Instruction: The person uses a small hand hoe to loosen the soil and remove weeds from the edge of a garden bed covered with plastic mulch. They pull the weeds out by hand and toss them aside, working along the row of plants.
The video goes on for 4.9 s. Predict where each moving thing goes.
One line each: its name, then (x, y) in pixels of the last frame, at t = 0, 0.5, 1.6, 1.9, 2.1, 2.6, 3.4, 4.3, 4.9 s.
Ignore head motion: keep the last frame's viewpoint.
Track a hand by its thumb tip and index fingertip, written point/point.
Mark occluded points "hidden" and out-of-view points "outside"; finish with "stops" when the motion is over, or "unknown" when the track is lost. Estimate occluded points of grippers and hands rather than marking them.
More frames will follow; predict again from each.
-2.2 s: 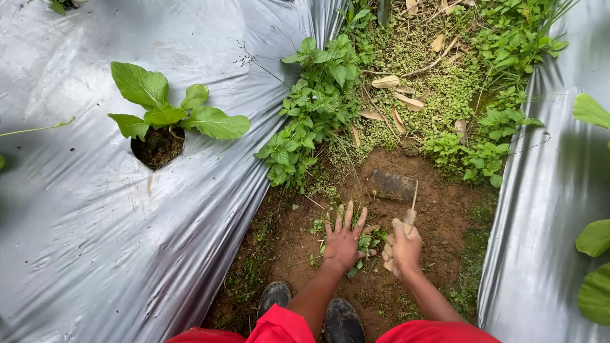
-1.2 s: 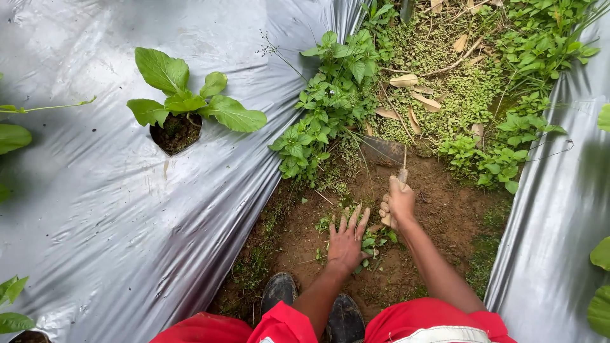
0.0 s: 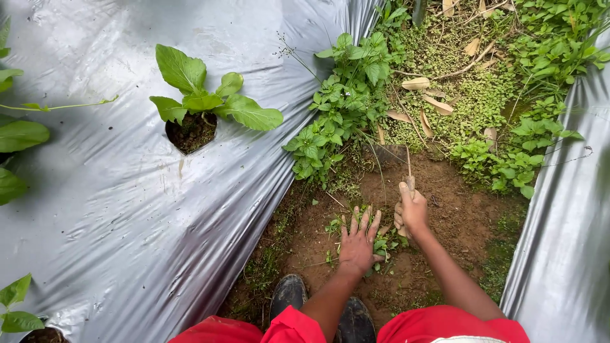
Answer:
small hand hoe with wooden handle: (409, 175) (395, 182) (393, 211) (398, 180) (397, 183) (396, 188) (393, 221) (405, 199) (412, 208)
right hand: (404, 186)/(402, 201) (393, 198)/(392, 210) (392, 222)/(393, 237) (396, 188)/(395, 205) (394, 199)/(393, 213) (389, 206)/(389, 222) (390, 238)/(399, 242) (397, 215)/(400, 227) (406, 220)/(406, 236)

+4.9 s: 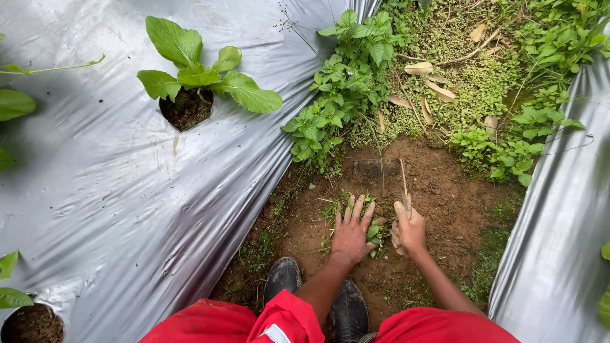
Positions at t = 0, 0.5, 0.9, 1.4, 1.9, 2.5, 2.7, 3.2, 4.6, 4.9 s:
small hand hoe with wooden handle: (405, 192) (377, 169) (387, 200) (371, 170) (384, 204) (382, 213) (386, 210) (426, 198) (435, 201) (435, 201)
left hand: (378, 244)/(374, 201) (378, 246)/(370, 211) (378, 243)/(374, 206) (380, 245)/(367, 216) (380, 246)/(368, 220) (378, 246)/(372, 215) (380, 244)/(374, 204) (359, 211)/(366, 194) (316, 85)/(310, 89) (317, 89)/(313, 90)
right hand: (399, 204)/(398, 220) (371, 188)/(371, 202) (383, 212)/(386, 224) (364, 184)/(366, 201) (383, 220)/(385, 231) (374, 230)/(382, 242) (375, 224)/(383, 239) (420, 211)/(424, 225) (361, 157)/(365, 162) (374, 176)/(372, 188)

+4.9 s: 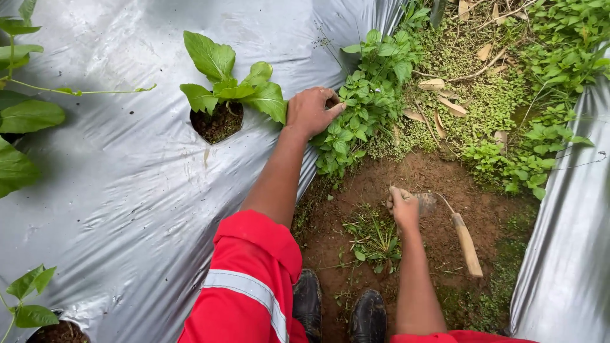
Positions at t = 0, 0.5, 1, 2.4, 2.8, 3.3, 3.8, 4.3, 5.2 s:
left hand: (344, 106)/(338, 106) (339, 117)/(335, 114) (335, 132)/(329, 121) (343, 127)/(330, 118) (343, 129)/(330, 118) (341, 131)/(330, 118) (340, 130)/(327, 119) (335, 129)/(327, 119) (341, 128)/(328, 118)
right hand: (391, 189)/(389, 201) (397, 208)/(411, 204) (356, 176)/(363, 160) (350, 163)/(353, 159) (367, 162)/(367, 158) (368, 157)/(368, 154) (356, 159)/(357, 156) (355, 162)/(353, 158) (358, 177)/(361, 170)

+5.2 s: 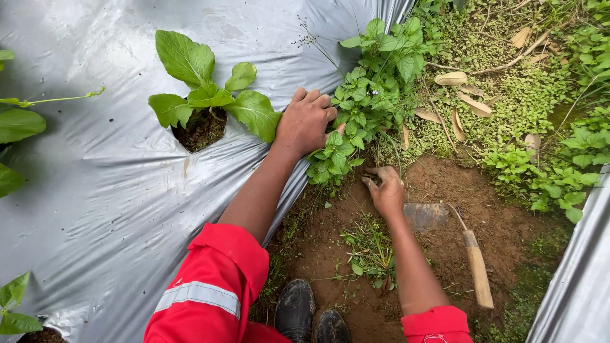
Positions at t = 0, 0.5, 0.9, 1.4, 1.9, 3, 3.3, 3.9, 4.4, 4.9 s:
left hand: (342, 130)/(329, 119) (342, 130)/(330, 118) (339, 128)/(329, 118) (342, 129)/(329, 118) (342, 129)/(328, 118) (337, 129)/(328, 118) (337, 126)/(328, 117) (334, 125)/(329, 119) (319, 124)/(327, 115) (342, 131)/(339, 121)
right hand: (364, 181)/(367, 172) (356, 169)/(359, 165) (352, 179)/(356, 172) (348, 176)/(350, 170) (367, 171)/(367, 169) (349, 174)/(349, 172) (352, 178)/(356, 169) (352, 174)/(359, 166) (393, 197)/(393, 196) (346, 209)/(358, 205)

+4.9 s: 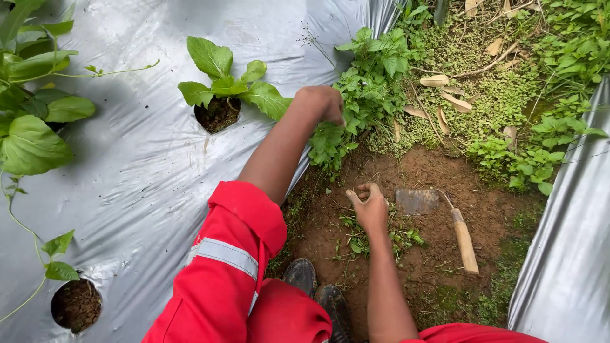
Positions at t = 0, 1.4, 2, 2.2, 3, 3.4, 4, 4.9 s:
small green weed sprig: hidden hidden hidden (357, 174) (366, 164) (355, 169) hidden hidden
left hand: (343, 123)/(340, 115) (337, 103)/(329, 103) stops
right hand: (347, 195)/(359, 192) (337, 175)/(333, 176) (333, 172)/(339, 172) (348, 177)/(346, 179) (356, 160)/(352, 168) (349, 166)/(348, 171) (346, 156)/(350, 152) (344, 177)/(345, 177)

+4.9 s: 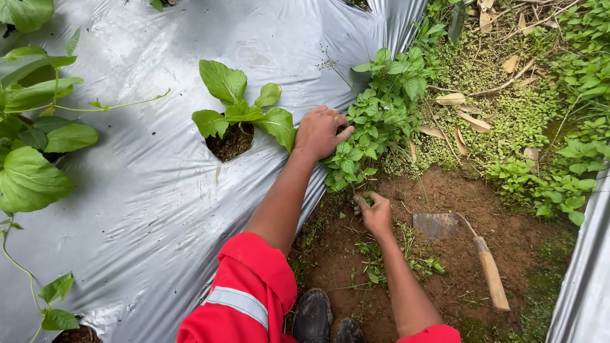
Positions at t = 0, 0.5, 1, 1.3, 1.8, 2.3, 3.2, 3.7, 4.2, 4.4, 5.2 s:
right hand: (356, 200)/(357, 199) (359, 186)/(363, 180) (342, 190)/(362, 180) (344, 189)/(349, 184) (337, 195)/(347, 187) (348, 187)/(359, 179) (361, 195)/(363, 191) (357, 191)/(359, 189) (360, 190)/(365, 188) (341, 206)/(352, 191) (362, 196)/(367, 192)

